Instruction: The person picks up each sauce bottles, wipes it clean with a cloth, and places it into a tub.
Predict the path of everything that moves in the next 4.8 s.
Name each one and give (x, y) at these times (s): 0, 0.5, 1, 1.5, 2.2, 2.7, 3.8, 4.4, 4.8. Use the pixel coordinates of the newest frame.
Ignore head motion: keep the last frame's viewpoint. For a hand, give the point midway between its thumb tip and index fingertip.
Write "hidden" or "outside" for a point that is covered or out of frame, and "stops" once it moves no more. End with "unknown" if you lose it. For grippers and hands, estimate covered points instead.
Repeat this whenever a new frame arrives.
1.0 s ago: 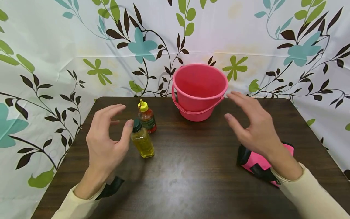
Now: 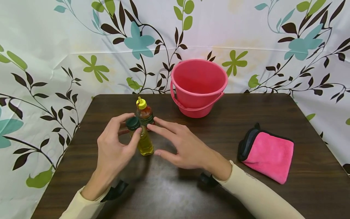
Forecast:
yellow oil bottle with green cap: (142, 138) (144, 139) (170, 138) (195, 143) stops
pink cloth with black trim: (267, 154) (267, 154) (267, 154) (267, 154) (267, 154) (267, 154) (274, 147) hidden hidden
left hand: (130, 122) (136, 124) (165, 124) (195, 131) (197, 132) (198, 132) (198, 131) (197, 129) (195, 127)
right hand: (147, 141) (156, 138) (196, 132) (213, 132) (236, 134) (237, 148) (248, 140) unknown

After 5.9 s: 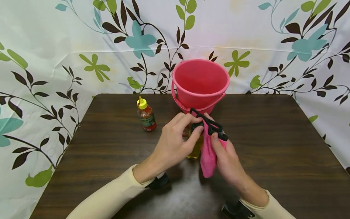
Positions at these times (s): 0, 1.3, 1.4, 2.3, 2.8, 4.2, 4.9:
pink cloth with black trim: (211, 145) (205, 147) (205, 147) (203, 154) (202, 155) (210, 140) (219, 131)
right hand: (202, 124) (197, 136) (197, 136) (196, 144) (195, 139) (205, 126) (218, 117)

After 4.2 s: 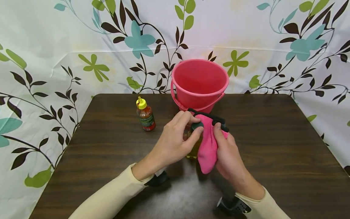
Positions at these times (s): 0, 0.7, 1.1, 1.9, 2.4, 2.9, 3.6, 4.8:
pink cloth with black trim: (209, 140) (217, 130) (215, 135) (201, 139) (201, 140) (202, 147) (201, 155) (205, 137)
right hand: (204, 126) (217, 117) (213, 115) (197, 128) (197, 130) (197, 136) (196, 141) (201, 124)

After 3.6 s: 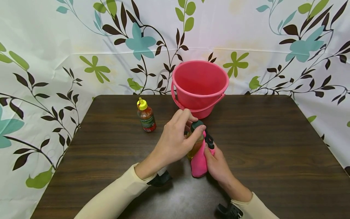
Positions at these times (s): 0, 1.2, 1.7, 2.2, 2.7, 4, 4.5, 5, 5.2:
pink cloth with black trim: (201, 156) (206, 137) (213, 125) (215, 132) (215, 136) (202, 144) (202, 153) stops
right hand: (197, 142) (201, 124) (212, 113) (214, 121) (214, 123) (199, 133) (197, 143) stops

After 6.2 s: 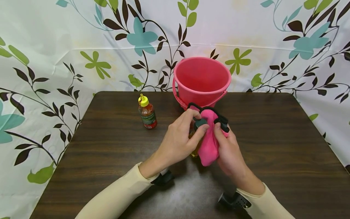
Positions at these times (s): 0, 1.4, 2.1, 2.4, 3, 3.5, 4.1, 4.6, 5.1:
pink cloth with black trim: (209, 135) (219, 127) (206, 135) (206, 136) (205, 145) (205, 151) (207, 149) (210, 141) (217, 131)
right hand: (206, 121) (219, 115) (200, 121) (200, 124) (200, 133) (197, 139) (200, 132) (204, 123) (217, 113)

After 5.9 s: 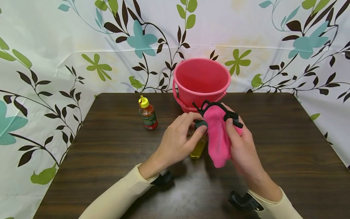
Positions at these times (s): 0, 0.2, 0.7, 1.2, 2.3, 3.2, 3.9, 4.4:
pink cloth with black trim: (218, 133) (217, 135) (207, 140) (205, 142) (203, 155) (208, 148) (217, 127) (220, 127)
right hand: (217, 112) (214, 114) (200, 119) (201, 122) (197, 135) (200, 124) (219, 104) (223, 104)

